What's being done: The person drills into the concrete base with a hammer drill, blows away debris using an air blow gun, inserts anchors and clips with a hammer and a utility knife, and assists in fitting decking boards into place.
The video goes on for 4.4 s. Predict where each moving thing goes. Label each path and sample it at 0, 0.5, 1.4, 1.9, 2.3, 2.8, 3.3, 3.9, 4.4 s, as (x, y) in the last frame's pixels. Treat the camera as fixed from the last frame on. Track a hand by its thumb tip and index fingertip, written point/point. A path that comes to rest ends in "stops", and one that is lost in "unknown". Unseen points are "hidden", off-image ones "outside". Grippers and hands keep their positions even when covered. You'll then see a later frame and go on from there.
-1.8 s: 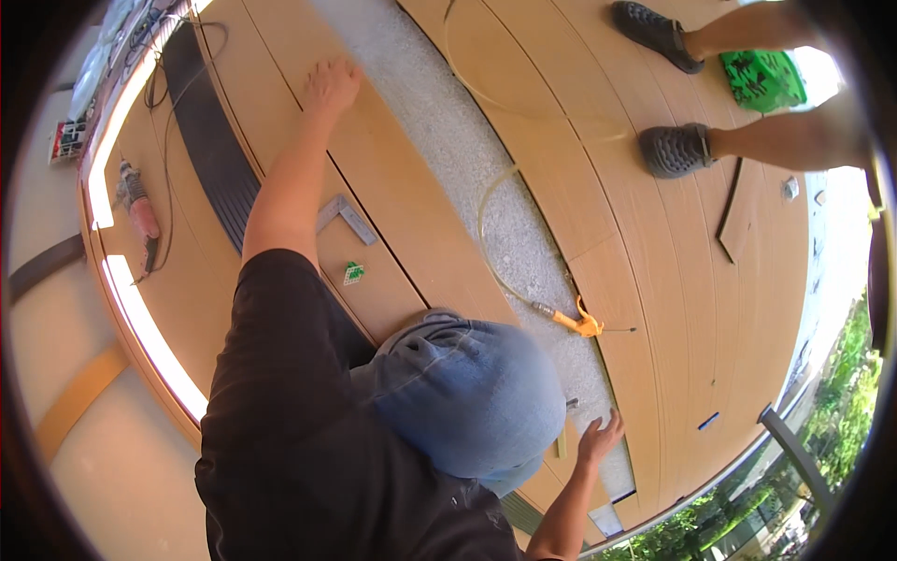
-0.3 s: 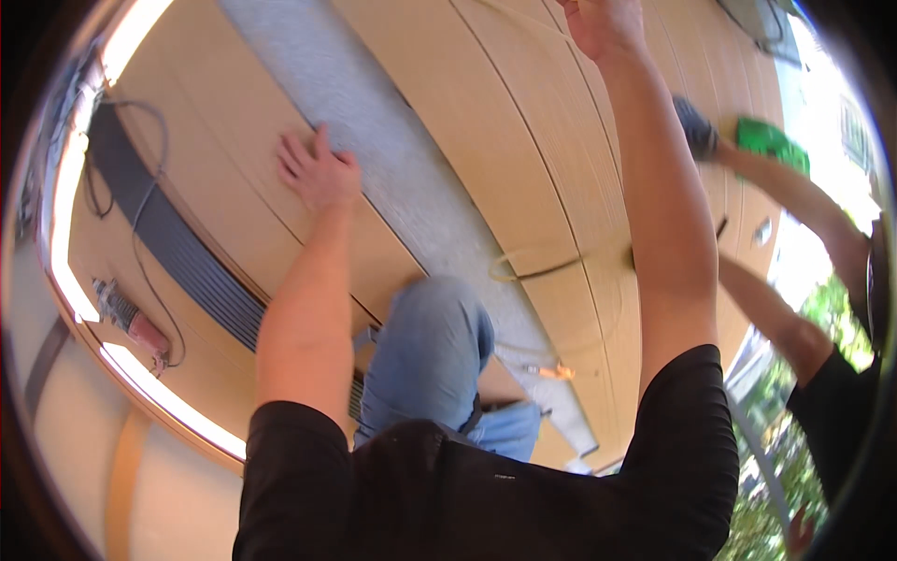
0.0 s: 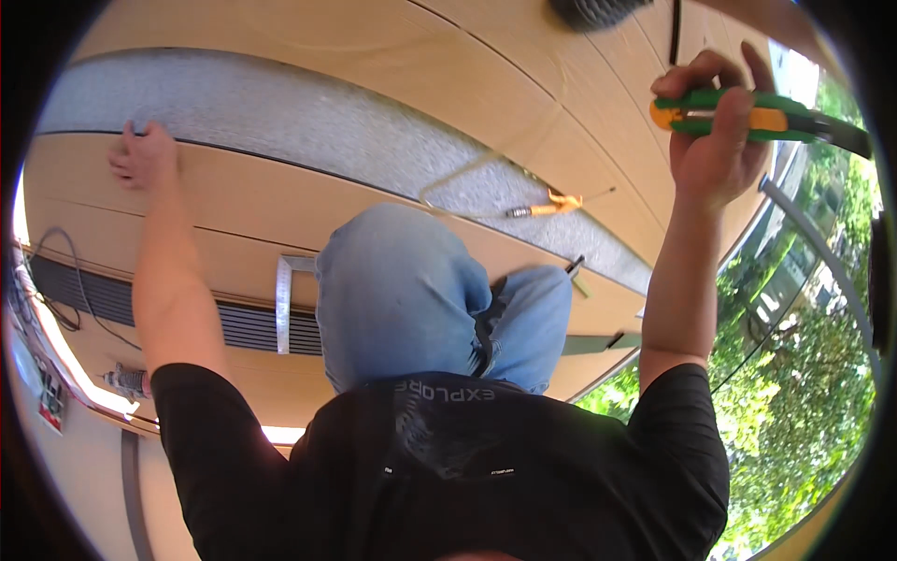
green and yellow utility knife: (743, 116) (563, 232) (510, 185) (510, 172) (519, 173) (529, 211) (555, 218) stops
small metal decking clip: hidden hidden hidden hidden hidden (504, 165) (521, 167) (522, 155) hidden
left hand: (147, 122)/(127, 120) (464, 206)/(471, 195) (486, 195)/(471, 193) (516, 183)/(498, 185) (520, 185)/(507, 186) (504, 179)/(496, 168) (520, 176)/(514, 168) (520, 164)/(514, 158) (162, 267)/(137, 233)
right hand: (735, 97)/(727, 45) (553, 242)/(559, 229) (509, 206)/(520, 196) (513, 202)/(523, 180) (515, 207)/(526, 184) (527, 231)/(539, 214) (567, 287)/(578, 274) unknown

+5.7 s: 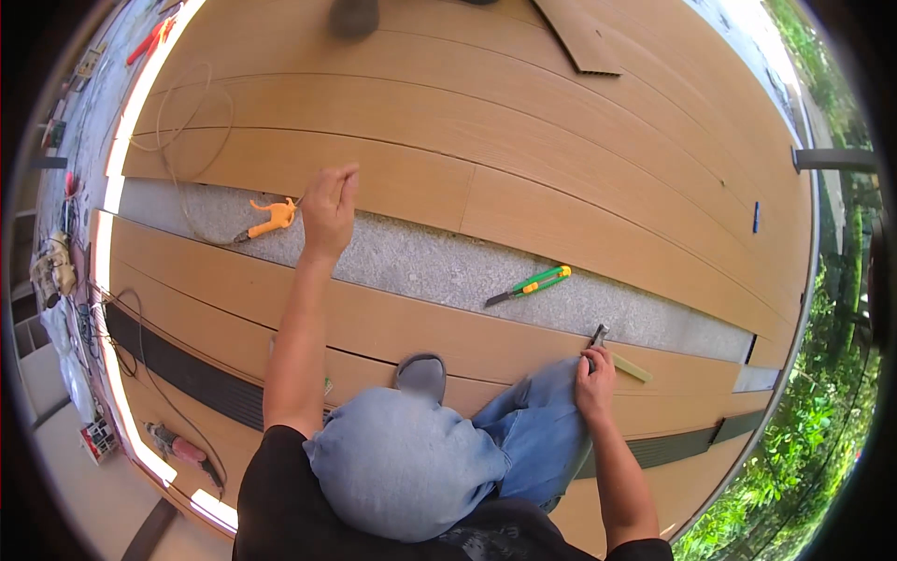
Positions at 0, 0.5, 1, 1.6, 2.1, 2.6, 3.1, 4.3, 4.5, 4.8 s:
claw hammer with pale handle: (621, 362) (621, 362) (621, 362) (621, 362) (621, 362) (621, 362) (622, 359) (519, 290) stops
small metal decking clip: hidden hidden hidden (494, 241) (493, 243) (484, 239) (484, 239) (479, 235) stops
left hand: (350, 178)/(350, 169) (350, 166)/(352, 160) (341, 168)/(340, 164) (354, 159)/(354, 154) (354, 157)/(352, 153) (351, 156)/(350, 151) (430, 234)/(430, 227) (468, 246)/(468, 232) (469, 246)/(469, 232) (462, 243)/(459, 232)
right hand: (586, 359)/(587, 353) (485, 293)/(482, 265) (408, 192)/(405, 161) (497, 247)/(504, 249) (491, 239)/(490, 248) (541, 275)/(545, 272) (625, 367)/(631, 353) (504, 301)/(506, 302) (502, 302)/(505, 304) (496, 300)/(499, 303)

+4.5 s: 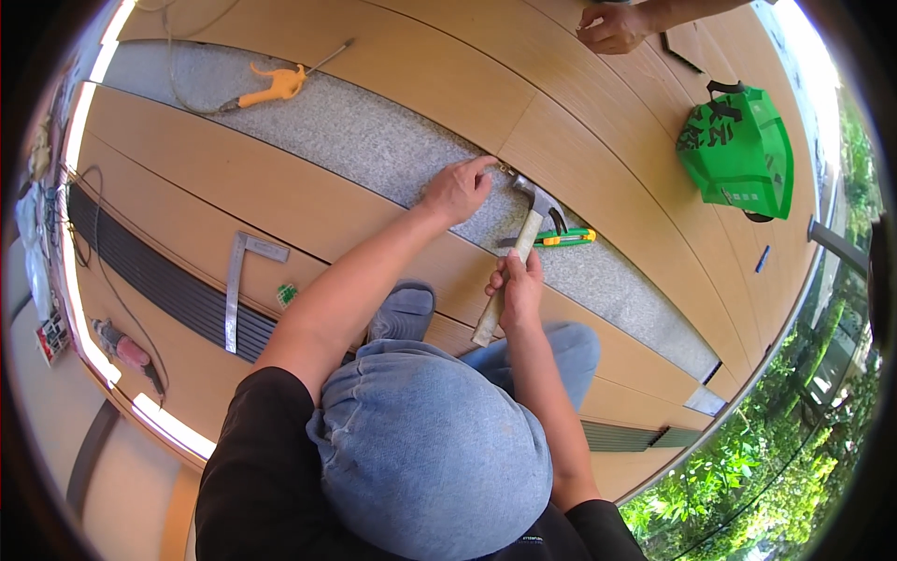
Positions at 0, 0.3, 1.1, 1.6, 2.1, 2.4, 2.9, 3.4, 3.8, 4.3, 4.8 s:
claw hammer with pale handle: (526, 238) (525, 241) (517, 244) (516, 243) (507, 243) (533, 252) (511, 234) (462, 237) (551, 265) (567, 297) (572, 299)
small metal decking clip: (505, 168) (500, 166) (499, 167) (499, 169) (497, 166) (498, 165) (469, 171) (469, 171) (469, 171) (473, 161) (479, 165)
left hand: (490, 176)/(493, 161) (482, 170)/(482, 157) (486, 170)/(486, 160) (491, 163)/(485, 161) (485, 163)/(480, 158) (475, 158)/(473, 152) (459, 244)/(451, 227) (404, 274)/(395, 257) (458, 187)/(456, 176) (477, 179)/(466, 171) (478, 178)/(472, 156)
right hand: (510, 249)/(511, 252) (505, 245)/(506, 248) (501, 246)/(501, 248) (504, 249)/(504, 254) (498, 256)/(502, 258) (526, 268)/(511, 257) (514, 218)/(488, 229) (456, 224)/(432, 241) (540, 259)/(529, 275) (560, 303)/(557, 311) (562, 304)/(556, 314)

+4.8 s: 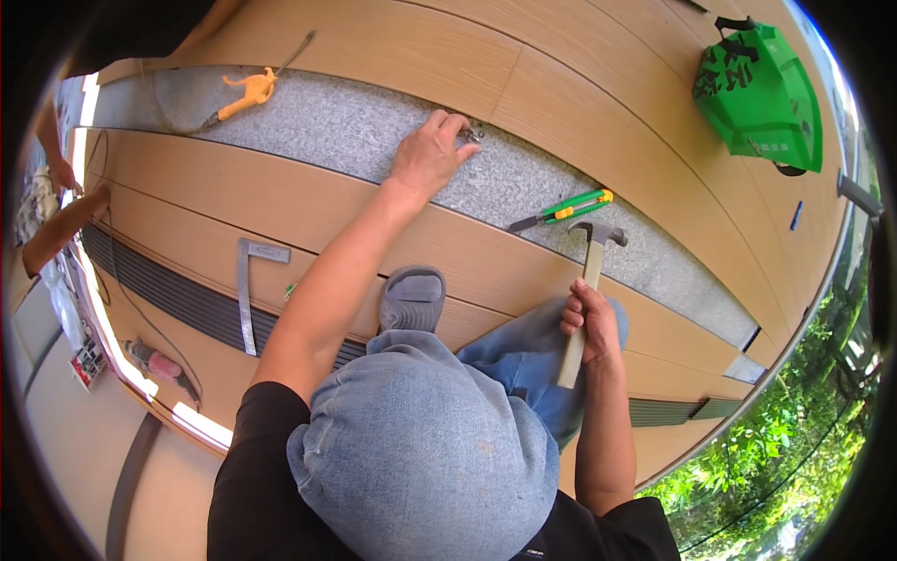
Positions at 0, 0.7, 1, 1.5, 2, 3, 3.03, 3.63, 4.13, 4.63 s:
claw hammer with pale handle: (590, 273) (588, 270) (564, 265) (508, 270) (501, 271) (496, 203) (495, 202) (500, 189) (491, 194) (482, 182)
left hand: (474, 149)/(464, 126) (468, 130)/(463, 123) (469, 128)/(465, 122) (469, 131)/(471, 126) (472, 131)/(470, 125) (471, 129)/(466, 123) (471, 128)/(467, 123) (470, 126)/(467, 122) (442, 108)/(438, 105) (445, 102)/(433, 106)
right hand: (582, 278)/(576, 289) (579, 279)/(575, 290) (544, 292)/(552, 302) (498, 300)/(515, 303) (491, 300)/(510, 302) (513, 230)/(528, 221) (513, 226)/(529, 218) (521, 214)/(534, 203) (516, 218)/(529, 207) (497, 208)/(509, 195)

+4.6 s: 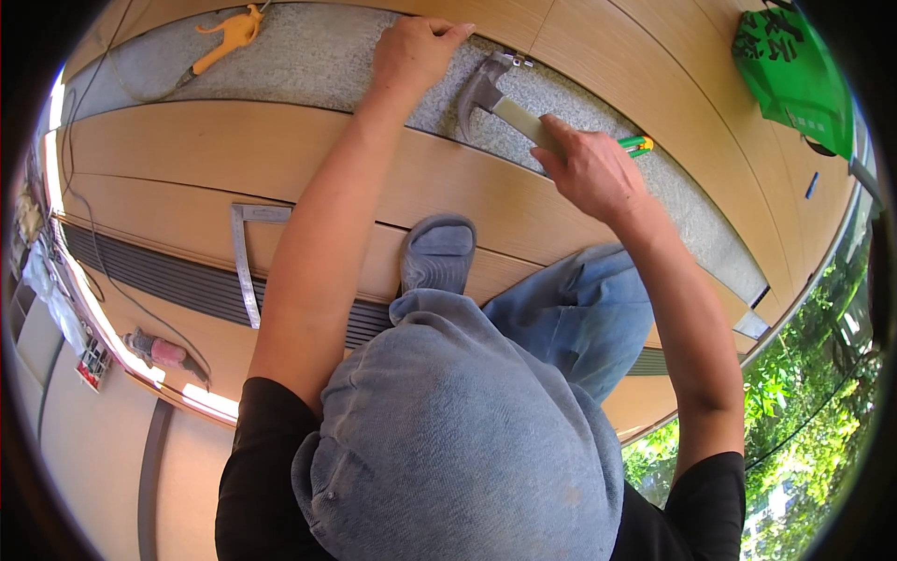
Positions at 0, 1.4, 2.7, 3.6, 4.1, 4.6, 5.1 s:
left hand: (472, 30)/(455, 36) (466, 30)/(475, 41) (476, 40)/(475, 50) (472, 43)/(483, 42) stops

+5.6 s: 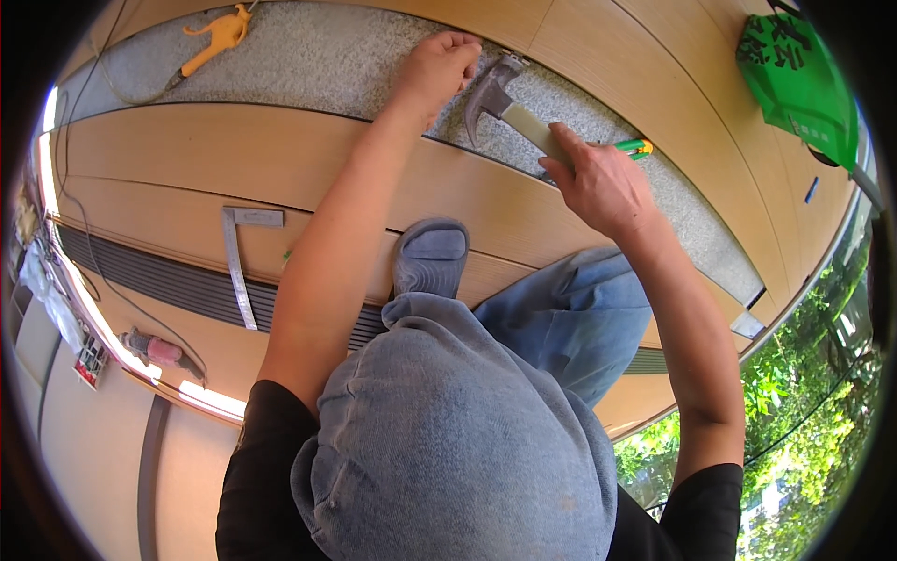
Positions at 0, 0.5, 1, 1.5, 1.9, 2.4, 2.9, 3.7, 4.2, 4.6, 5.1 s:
claw hammer with pale handle: (528, 126) (542, 130) (543, 130) (507, 132) (516, 129) (516, 125) (550, 171) (542, 136) (545, 138) (627, 270) (651, 302)
left hand: (476, 46)/(482, 47) (492, 70)/(492, 53) (494, 77)/(495, 55) (419, 86)/(420, 66) (453, 140)/(451, 125) (453, 145)/(447, 134) (467, 74)/(473, 40) (493, 51)/(520, 7) (496, 54)/(523, 10) (453, 57)/(464, 13) (360, 125)/(355, 98)
right hand: (553, 161)/(569, 147) (569, 161)/(579, 144) (565, 160)/(576, 144) (527, 164)/(546, 152) (531, 164)/(550, 154) (530, 163)/(543, 147) (542, 213)/(553, 183) (572, 173)/(574, 147) (567, 174)/(570, 142) (624, 298)/(622, 275) (634, 320)/(641, 308)

